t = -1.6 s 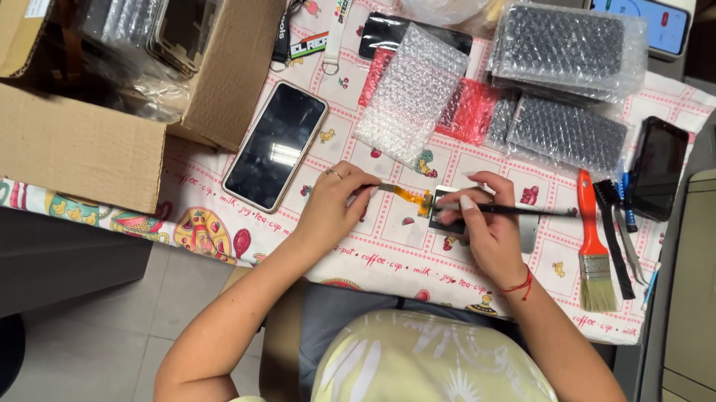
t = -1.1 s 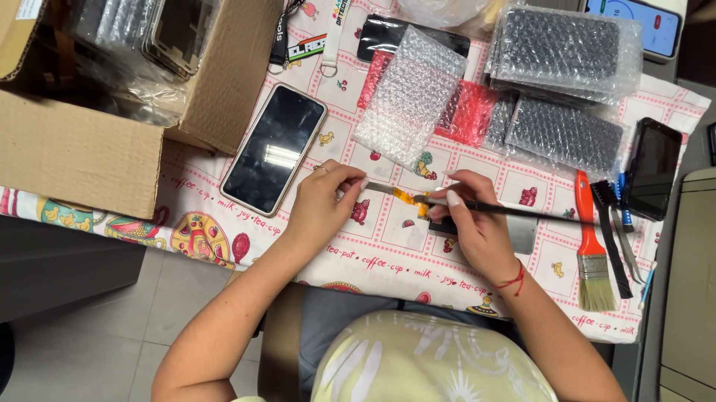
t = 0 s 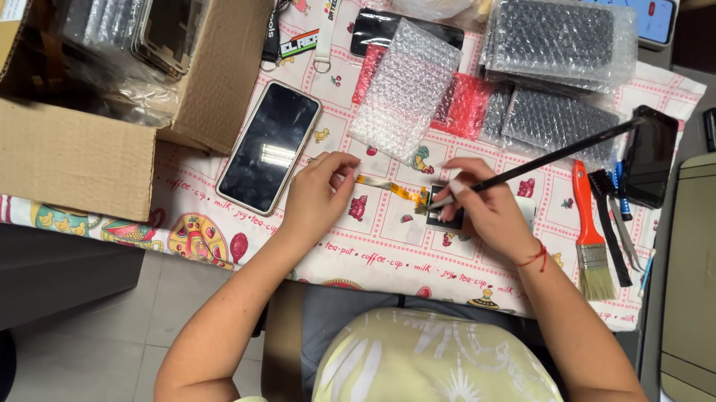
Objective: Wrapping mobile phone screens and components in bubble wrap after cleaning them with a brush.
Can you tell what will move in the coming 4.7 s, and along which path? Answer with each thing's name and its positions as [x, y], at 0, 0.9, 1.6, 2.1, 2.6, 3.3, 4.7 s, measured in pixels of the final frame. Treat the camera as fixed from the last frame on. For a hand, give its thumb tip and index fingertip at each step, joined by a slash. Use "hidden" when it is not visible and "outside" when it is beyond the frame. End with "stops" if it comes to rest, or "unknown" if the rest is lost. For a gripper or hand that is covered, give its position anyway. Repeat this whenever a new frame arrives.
long thin black paintbrush: [528, 166] [589, 196] [556, 208] [635, 224] [639, 217] [642, 237] [566, 215]
right hand: [456, 183]/[445, 164] [514, 184]/[509, 171] [523, 201]/[513, 195] [559, 198]/[546, 190] [561, 216]/[551, 198] [570, 206]/[573, 177] [502, 189]/[496, 170]

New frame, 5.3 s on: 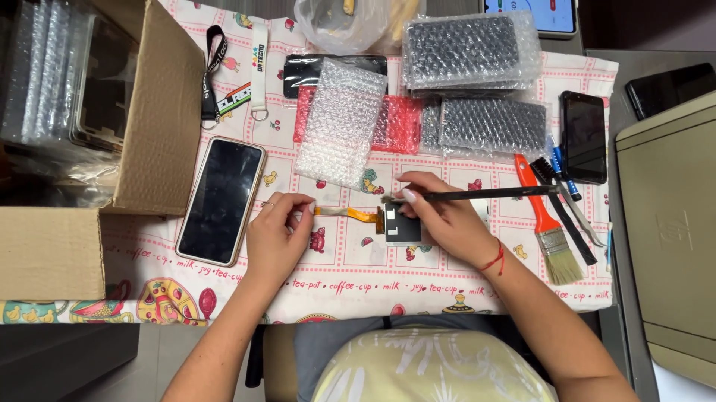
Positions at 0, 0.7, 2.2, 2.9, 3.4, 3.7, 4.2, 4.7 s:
long thin black paintbrush: [470, 194] [485, 192] [475, 200] [584, 184] [537, 200] [475, 203] [441, 216] [482, 266]
right hand: [412, 194]/[401, 179] [440, 201]/[422, 181] [426, 218]/[411, 208] [507, 192]/[497, 191] [470, 201]/[457, 190] [439, 208]/[426, 197] [415, 216]/[400, 204] [423, 232]/[400, 212]

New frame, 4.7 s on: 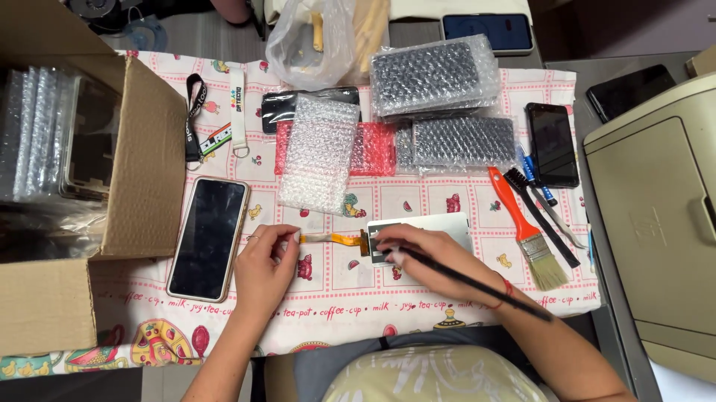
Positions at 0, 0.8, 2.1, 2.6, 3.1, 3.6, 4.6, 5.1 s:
long thin black paintbrush: [461, 278] [489, 243] [579, 256] [552, 274] [486, 242] [541, 219] [531, 203] [496, 191]
left hand: [291, 238]/[294, 230] [292, 239]/[294, 231] [349, 266]/[345, 236] [390, 282]/[367, 227] [380, 272]/[376, 239] [375, 260]/[368, 225] [368, 227]/[358, 212] [392, 253]/[384, 237]
right hand: [401, 250]/[379, 233] [443, 228]/[421, 240] [518, 234]/[499, 241] [471, 259]/[466, 252] [419, 235]/[409, 234] [467, 224]/[455, 225] [467, 216]/[458, 220] [473, 220]/[462, 210]

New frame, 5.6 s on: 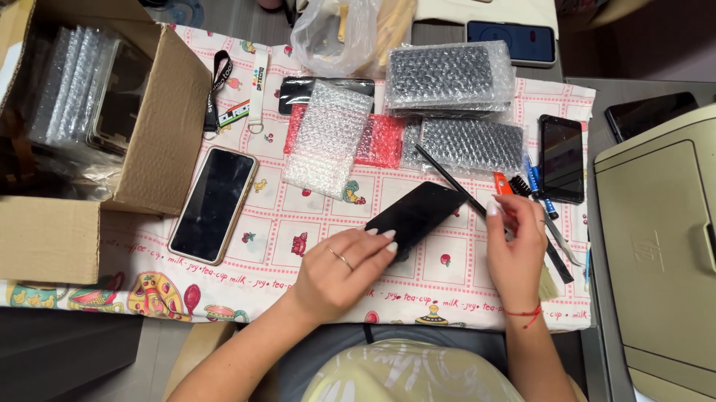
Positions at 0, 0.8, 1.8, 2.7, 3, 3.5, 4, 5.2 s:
phone screen with silver back and orange flex cable: [416, 218] [435, 245] [489, 266] [463, 251] [483, 244] [567, 211] [419, 248] [403, 249]
clear bubble wrap pouch: [328, 138] [328, 138] [336, 132] [370, 136] [406, 194] [427, 256] [417, 254] [418, 246]
left hand: [386, 253]/[393, 254] [399, 302]/[405, 294] [345, 157]/[312, 111] [326, 154]/[333, 149] [361, 195]/[378, 193] [405, 257]/[419, 237] [385, 258]/[420, 232] [383, 254]/[423, 228]
right hand: [492, 211]/[493, 198] [494, 213]/[439, 189] [455, 223]/[441, 223] [465, 264]/[466, 250] [491, 253]/[494, 250] [575, 227]/[570, 213] [448, 259]/[439, 248] [450, 269]/[428, 261]

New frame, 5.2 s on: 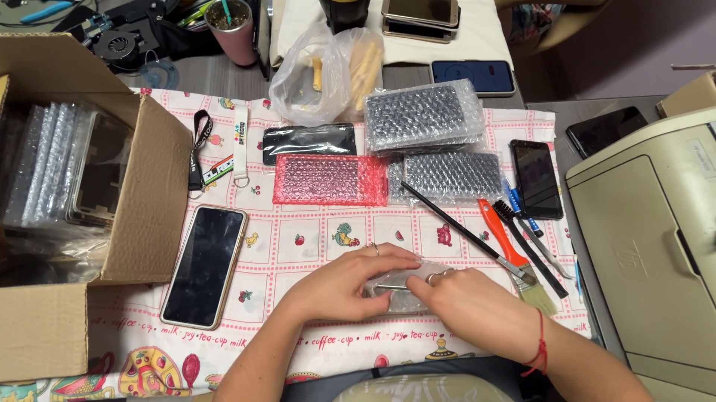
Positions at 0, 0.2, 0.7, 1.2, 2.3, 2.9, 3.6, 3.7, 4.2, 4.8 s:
long thin black paintbrush: [465, 232] [465, 232] [465, 232] [465, 232] [465, 232] [465, 232] [465, 232] [465, 232] [500, 253] [479, 278]
phone screen with silver back and orange flex cable: [401, 288] [396, 289] [402, 289] [414, 283] [413, 284] [425, 298] [401, 218] [412, 216] [421, 186] [444, 192]
clear bubble wrap pouch: [416, 286] [417, 286] [420, 285] [421, 279] [427, 281] [425, 294] [400, 207] [411, 207] [419, 178] [443, 186]
left hand: [383, 299]/[419, 268] [385, 295]/[418, 266] [392, 302]/[426, 267] [394, 290]/[406, 273] [390, 281]/[388, 275] [410, 287]/[413, 271] [356, 207]/[367, 207] [364, 202]/[373, 202] [385, 176]/[386, 179] [412, 192]/[400, 195]
right hand: [449, 303]/[427, 297] [438, 301]/[420, 297] [451, 302]/[427, 295] [419, 299]/[413, 279] [438, 301]/[428, 288] [447, 307]/[445, 309] [466, 250]/[484, 220] [466, 253]/[484, 225] [496, 276]/[496, 266] [509, 280]/[503, 272]

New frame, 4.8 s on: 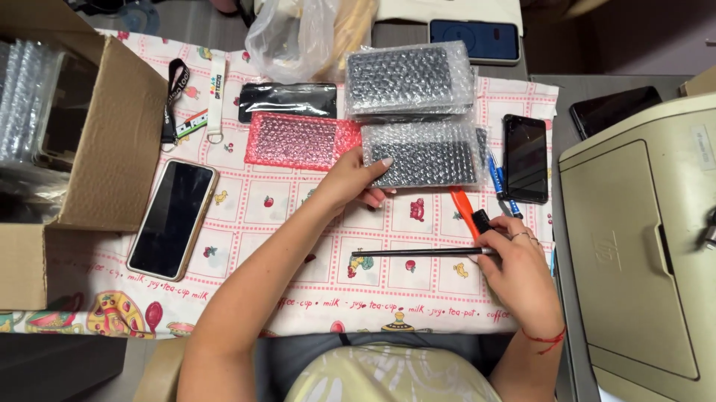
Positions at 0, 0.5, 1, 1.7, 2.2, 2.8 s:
long thin black paintbrush: [436, 252] [426, 234] [408, 240] [419, 224] [462, 295] [462, 295]
red bubble wrap pouch with a screen inside: [303, 142] [303, 142] [296, 144] [291, 184] [306, 209] [317, 207]
left hand: [389, 160]/[380, 162] [376, 152]/[360, 140] [317, 177]/[317, 120] [317, 213]/[300, 164] [341, 235]/[333, 182] [340, 235]/[345, 174]
right hand: [483, 259]/[478, 250] [478, 242]/[477, 227] [426, 250]/[428, 237] [434, 232]/[436, 227] [378, 222]/[370, 207] [389, 208]/[389, 212]

